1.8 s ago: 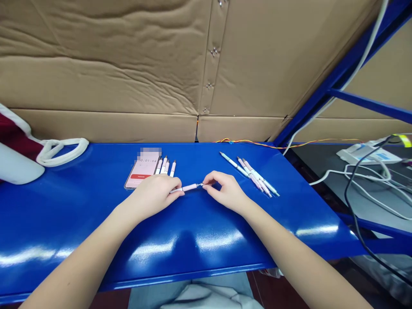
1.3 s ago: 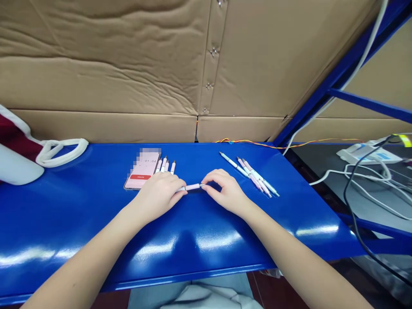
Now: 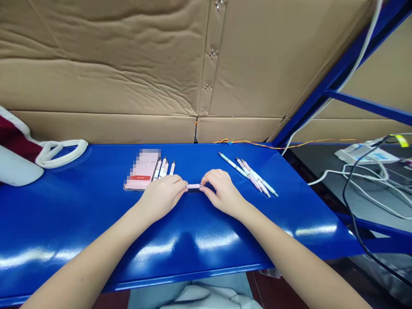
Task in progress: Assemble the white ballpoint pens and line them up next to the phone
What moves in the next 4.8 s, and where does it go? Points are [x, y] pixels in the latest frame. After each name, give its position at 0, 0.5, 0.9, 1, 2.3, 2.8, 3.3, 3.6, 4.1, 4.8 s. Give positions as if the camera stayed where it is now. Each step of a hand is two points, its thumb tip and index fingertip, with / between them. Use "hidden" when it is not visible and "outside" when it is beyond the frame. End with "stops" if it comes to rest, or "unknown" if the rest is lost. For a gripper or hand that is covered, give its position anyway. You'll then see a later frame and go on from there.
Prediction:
pink and white ballpoint pen: [184, 187] [185, 188] [187, 189] [186, 193] [174, 176] stops
light blue and white ballpoint pen: [234, 166] [234, 166] [234, 166] [234, 166] [190, 181] [189, 189] [189, 188] [186, 186] [187, 187] [186, 202]
left hand: [185, 188]/[186, 188] [186, 189]/[186, 189] [189, 191]/[187, 192] [190, 191]/[185, 194] [186, 185]/[187, 183] [191, 191]/[190, 189] [190, 190]/[189, 189] [189, 188]/[189, 187] [190, 189]/[188, 188] [191, 202]/[186, 204]
right hand: [202, 186]/[202, 187] [199, 188]/[200, 187] [202, 186]/[200, 187] [202, 184]/[199, 182] [213, 172]/[211, 181] [204, 190]/[204, 194] [201, 192]/[204, 187] [202, 186]/[205, 187] [204, 181]/[204, 190] [205, 195]/[202, 197]

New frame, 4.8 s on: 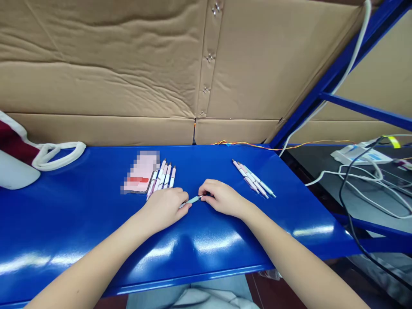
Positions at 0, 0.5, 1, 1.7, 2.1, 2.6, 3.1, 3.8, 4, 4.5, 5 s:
light blue and white ballpoint pen: [184, 204] [180, 207] [176, 208] [174, 208] [177, 207] [179, 201] stops
left hand: [190, 204]/[184, 206] [189, 208]/[180, 205] [193, 187]/[193, 188] [186, 205]/[175, 202] [183, 204]/[176, 208] [184, 201]/[178, 204] stops
right hand: [203, 197]/[200, 199] [207, 186]/[204, 187] [201, 187]/[199, 188] [196, 183]/[196, 182] [196, 181]/[194, 184] [202, 185]/[199, 188] [201, 187]/[198, 189] [200, 186]/[192, 183] [204, 180]/[200, 176] [195, 183]/[190, 182] [201, 179]/[203, 182]

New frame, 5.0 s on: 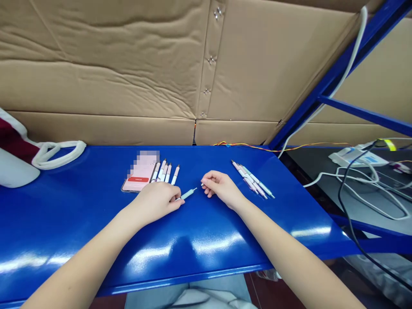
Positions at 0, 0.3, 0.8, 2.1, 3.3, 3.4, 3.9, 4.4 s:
light blue and white ballpoint pen: [178, 199] [180, 199] [182, 192] [182, 190] [184, 189] [184, 190] [186, 191] [176, 192]
left hand: [183, 200]/[177, 203] [183, 200]/[177, 204] [185, 194]/[182, 193] [183, 192]/[185, 192] [186, 190]/[187, 189] [186, 190]/[187, 189] [189, 192]/[188, 191] [181, 184]/[175, 189]
right hand: [202, 179]/[203, 182] [200, 186]/[200, 185] [201, 188]/[199, 186] [200, 187]/[198, 185] [199, 190]/[199, 188] [200, 190]/[199, 190] [201, 190]/[201, 193] [233, 165]/[238, 167]

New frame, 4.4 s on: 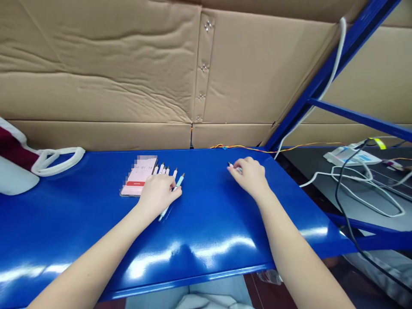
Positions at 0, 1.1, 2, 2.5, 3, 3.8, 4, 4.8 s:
light blue and white ballpoint pen: [172, 196] hidden [175, 179] stops
pink and white ballpoint pen: [241, 174] [199, 194] [205, 190] [195, 188] [184, 188] [182, 190] [182, 191] [181, 194]
left hand: [178, 187]/[172, 192] [181, 183]/[177, 185] [146, 172]/[129, 159] [192, 196]/[195, 191] [183, 190]/[184, 184] [183, 191]/[185, 190] [183, 192]/[185, 191] [182, 194]/[185, 195]
right hand: [229, 168]/[233, 169] [200, 190]/[200, 191] [207, 185]/[208, 187] [197, 186]/[197, 187] [202, 188]/[198, 191] [197, 190]/[196, 188] [197, 187]/[199, 195] [197, 195]/[198, 191]

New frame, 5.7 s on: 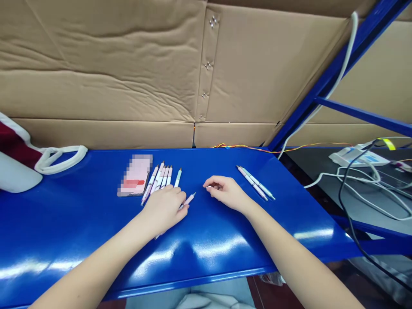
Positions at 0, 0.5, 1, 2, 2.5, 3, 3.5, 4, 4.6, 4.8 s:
pink and white ballpoint pen: [178, 211] [177, 219] [174, 216] [178, 192] stops
left hand: [187, 204]/[181, 206] [195, 197]/[195, 198] [200, 206]/[196, 201] [178, 195]/[180, 192] [181, 196]/[180, 194] stops
right hand: [209, 189]/[204, 189] [197, 197]/[201, 196] [208, 192]/[202, 193] [214, 185]/[210, 186] [211, 188]/[205, 190] [210, 187]/[204, 190] [207, 190]/[201, 191] [210, 192]/[202, 181] [208, 189]/[206, 188] [207, 189]/[205, 189]

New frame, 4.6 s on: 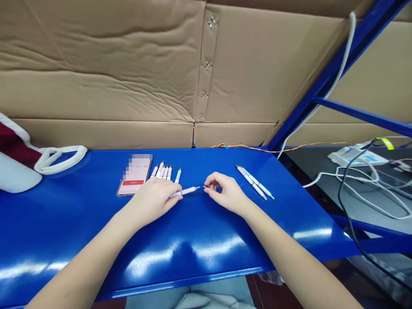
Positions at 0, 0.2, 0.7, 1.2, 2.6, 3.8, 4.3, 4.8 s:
pink and white ballpoint pen: [178, 193] [178, 194] [182, 194] [183, 192] [185, 193] [176, 188] [177, 173] [177, 173]
pink and white ballpoint pen: [251, 183] [251, 183] [251, 183] [251, 183] [251, 183] [242, 186] [190, 187] [188, 192]
left hand: [180, 197]/[180, 195] [180, 197]/[181, 195] [183, 197]/[183, 195] [184, 193]/[185, 193] [186, 194]/[184, 194] [187, 180]/[183, 174] [192, 189]/[197, 184] [191, 194]/[191, 194]
right hand: [207, 188]/[206, 187] [206, 189]/[204, 189] [204, 191]/[200, 192] [202, 185]/[203, 193] [202, 185]/[205, 195] [237, 176]/[235, 169] [207, 178]/[205, 184] [201, 191]/[204, 190]

